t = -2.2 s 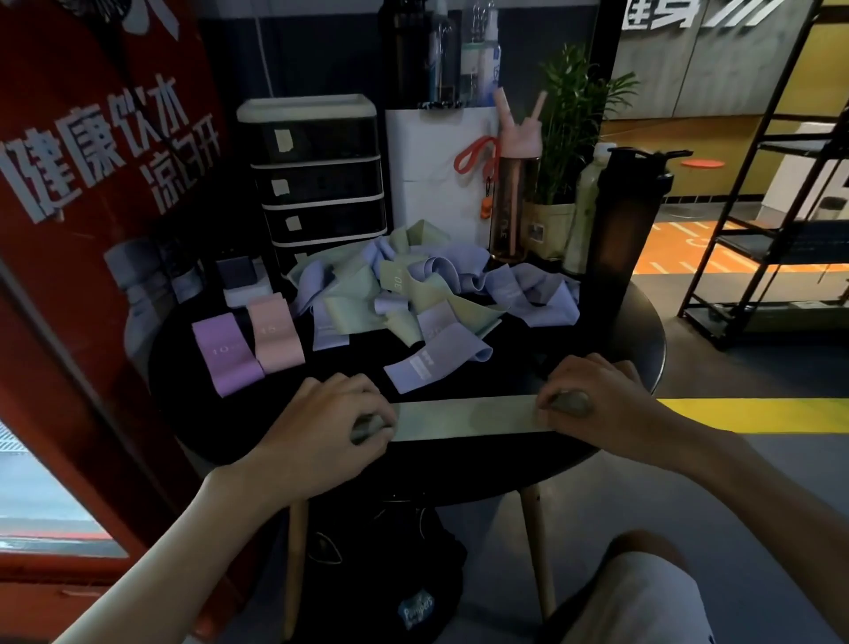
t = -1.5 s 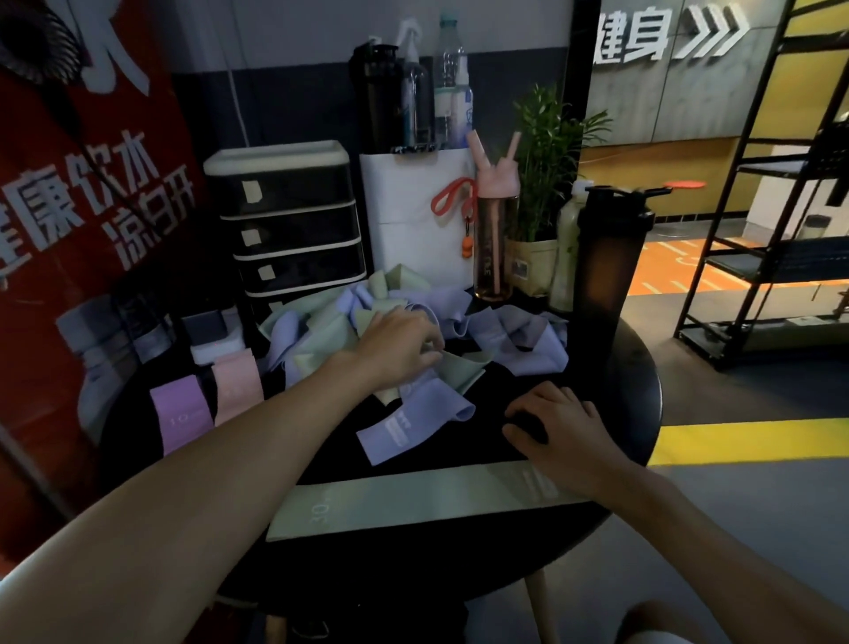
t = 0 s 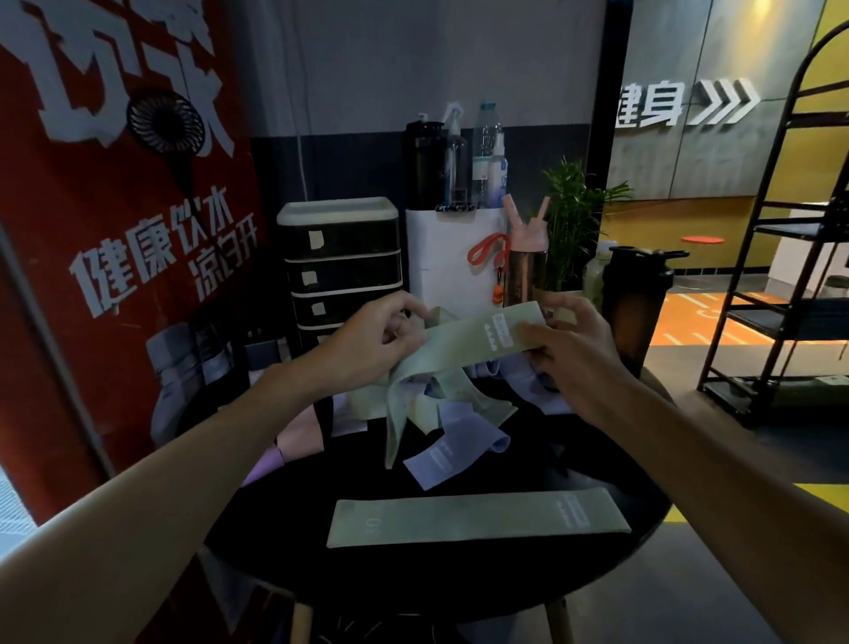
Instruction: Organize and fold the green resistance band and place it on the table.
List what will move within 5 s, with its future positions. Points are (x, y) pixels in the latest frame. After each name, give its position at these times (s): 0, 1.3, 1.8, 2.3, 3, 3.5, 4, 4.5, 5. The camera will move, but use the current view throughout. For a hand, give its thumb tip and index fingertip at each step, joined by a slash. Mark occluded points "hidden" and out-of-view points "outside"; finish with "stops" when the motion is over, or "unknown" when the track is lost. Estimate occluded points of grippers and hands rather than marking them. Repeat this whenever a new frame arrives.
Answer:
green resistance band: (444, 345) (468, 481) (472, 512) (472, 517) (463, 508) stops
green resistance band: hidden (459, 391) (459, 391) (459, 391) (459, 391) (459, 391) (466, 393) (479, 389) (487, 332)
left hand: (424, 331)/(430, 321) (364, 455)/(354, 454) (365, 494)/(358, 491) (368, 560)/(373, 508) (354, 544)/(355, 514) (369, 536)/(370, 516) (462, 466)/(473, 428) (448, 458)/(469, 426) (469, 347)/(467, 323)
right hand: (518, 326)/(536, 303) (588, 458)/(582, 461) (590, 494)/(586, 497) (598, 529)/(583, 504) (593, 517)/(581, 504) (575, 515)/(576, 506) (511, 416)/(504, 407) (504, 375)/(504, 384) (514, 277)/(507, 282)

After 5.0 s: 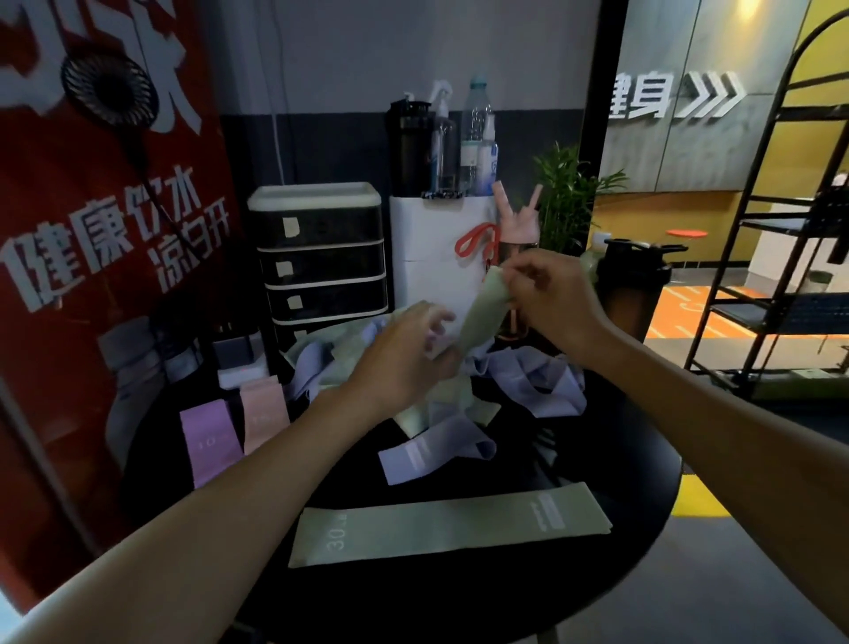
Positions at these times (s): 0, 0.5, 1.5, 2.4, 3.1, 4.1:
green resistance band: (475, 332) (485, 322) (498, 309) (480, 398) (452, 518) (452, 526)
left hand: (455, 347)/(454, 320) (477, 248)/(477, 253) (469, 223)/(475, 231) (420, 423)/(434, 395) (339, 490)/(338, 489) (333, 572)/(343, 516)
right hand: (505, 271)/(498, 276) (510, 253)/(515, 253) (485, 222)/(489, 242) (582, 319)/(603, 289) (571, 481)/(566, 474) (582, 535)/(564, 505)

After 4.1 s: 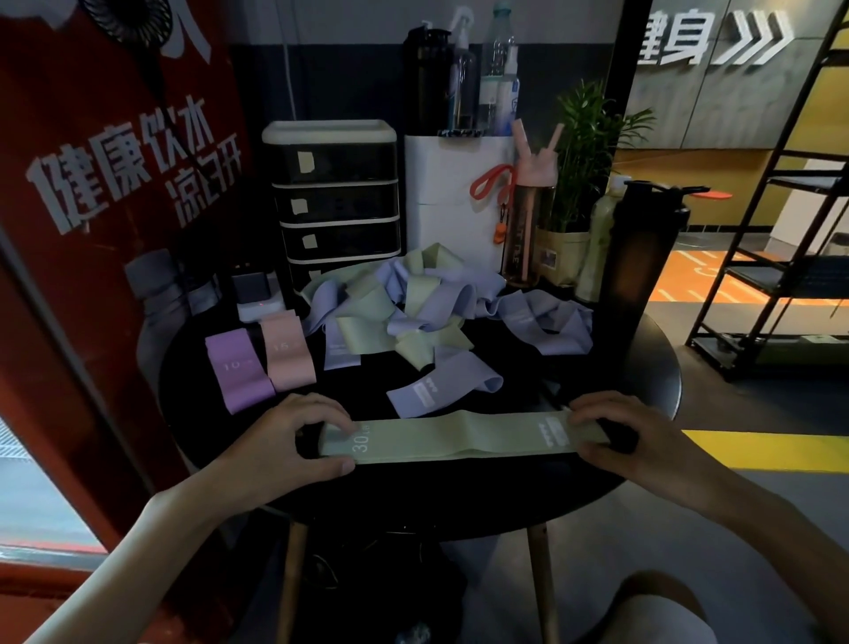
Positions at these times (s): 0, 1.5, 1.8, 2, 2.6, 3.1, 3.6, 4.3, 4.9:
green resistance band: (427, 345) (427, 345) (427, 345) (427, 342) (432, 312) (420, 259) (420, 251) (434, 251) (443, 289)
left hand: (354, 467)/(361, 427) (463, 451)/(470, 437) (444, 419)/(436, 384) (442, 419)/(436, 387) (443, 408)/(435, 386) (426, 235)/(430, 208) (397, 182)/(421, 181) (439, 197)/(443, 187) (444, 282)/(445, 261)
right hand: (580, 454)/(566, 426) (488, 450)/(476, 434) (473, 363)/(474, 372) (462, 333)/(479, 336) (458, 270)/(457, 280) (422, 186)/(426, 193) (428, 169)/(433, 146) (445, 109)/(447, 115) (530, 183)/(545, 161)

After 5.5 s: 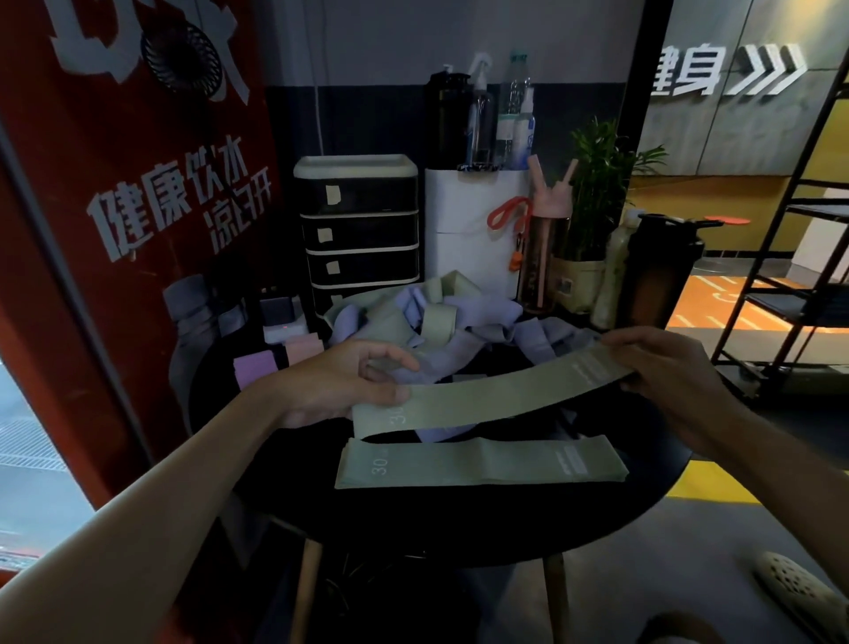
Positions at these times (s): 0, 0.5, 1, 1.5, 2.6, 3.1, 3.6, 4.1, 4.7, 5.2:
green resistance band: (491, 397) (478, 446) (481, 464) (479, 464) (479, 465) (478, 466) (460, 465) (469, 455) stops
green resistance band: hidden (386, 346) (386, 346) (386, 346) (386, 346) (386, 346) (386, 346) (386, 346) (392, 343) (388, 310)
left hand: (408, 396)/(419, 377) (371, 412)/(371, 408) (372, 431)/(376, 430) (363, 490)/(377, 449) (360, 492)/(367, 453) (358, 491)/(364, 455) (396, 472)/(396, 463) (389, 406)/(394, 408) (387, 349)/(387, 344) (380, 277)/(387, 280)
right hand: (612, 342)/(601, 343) (596, 418)/(590, 420) (589, 448)/(585, 451) (594, 479)/(578, 455) (596, 490)/(575, 448) (592, 483)/(572, 444) (508, 453)/(499, 445) (452, 446)/(455, 447) (454, 449)/(456, 448) (448, 434)/(456, 447)

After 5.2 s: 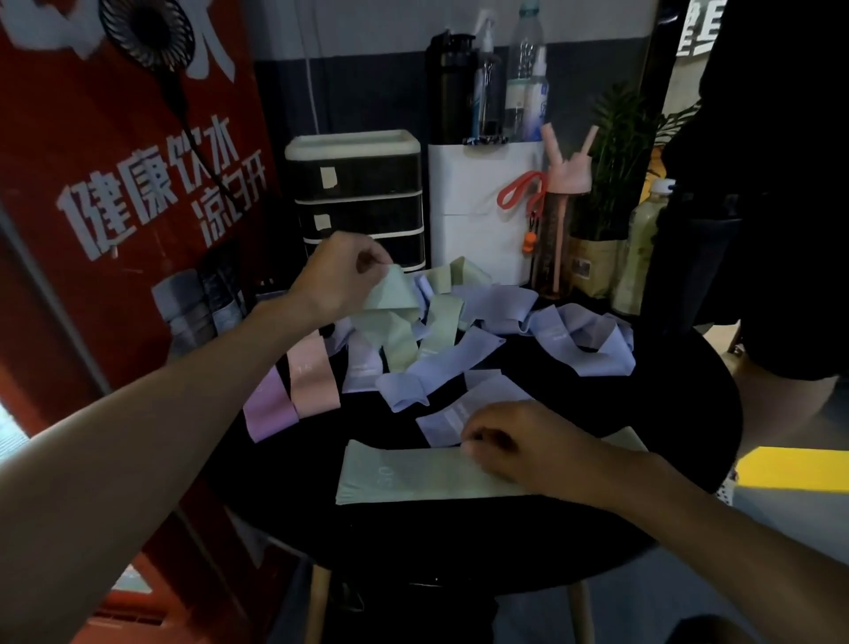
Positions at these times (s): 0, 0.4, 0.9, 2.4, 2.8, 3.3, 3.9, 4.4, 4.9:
green resistance band: (390, 303) (423, 273) (439, 294) (498, 394) (495, 452) (495, 467) stops
left hand: (380, 266)/(389, 270) (420, 231)/(427, 224) (431, 263)/(440, 258) (375, 385)/(378, 373) (380, 427)/(381, 426) (386, 454)/(389, 435) (376, 502)/(387, 468) (370, 506)/(374, 459) (360, 511)/(366, 457)
right hand: (459, 442)/(469, 454) (484, 261)/(476, 286) (484, 288)/(469, 300) (617, 353)/(620, 346) (610, 413)/(604, 400) (613, 436)/(609, 429) (607, 491)/(589, 451) (613, 484)/(589, 447) (613, 485)/(592, 453)

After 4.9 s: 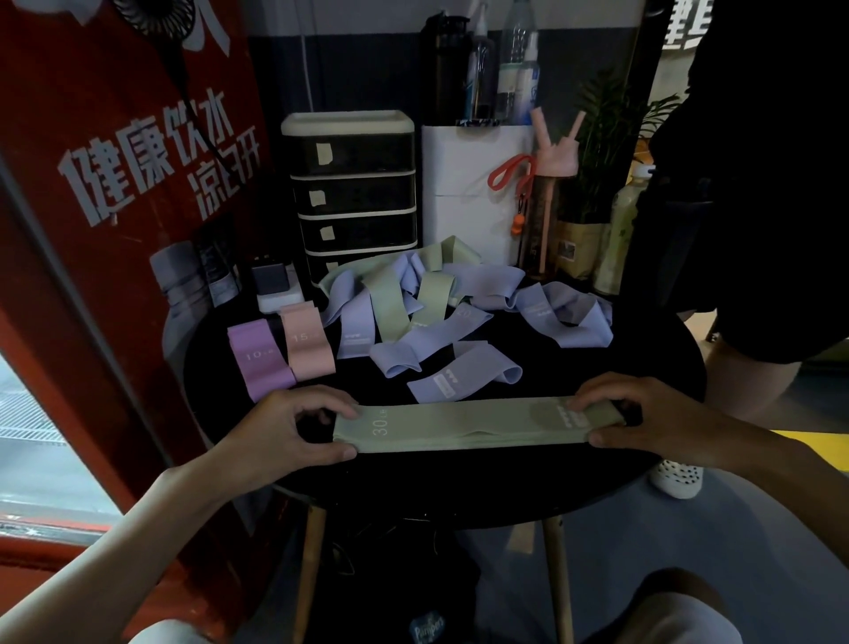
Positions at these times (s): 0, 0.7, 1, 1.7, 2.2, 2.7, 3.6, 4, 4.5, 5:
green resistance band: (432, 296) (432, 296) (432, 296) (432, 296) (432, 296) (436, 293) (441, 247) (469, 276) (484, 292) (463, 313)
left hand: (356, 457)/(362, 413) (433, 417)/(440, 401) (434, 429)/(442, 425) (413, 307)/(395, 314) (424, 324)/(402, 318) (424, 320)/(409, 320) (408, 223)/(407, 220) (435, 256)/(443, 231) (433, 276)/(436, 278) (391, 279)/(380, 291)
right hand: (586, 439)/(569, 412) (506, 408)/(491, 392) (487, 430)/(471, 413) (456, 365)/(453, 350) (455, 363)/(453, 348) (456, 284)/(459, 276) (454, 229)/(446, 212) (469, 237)/(452, 213) (488, 271)/(464, 243) (541, 310)/(530, 314)

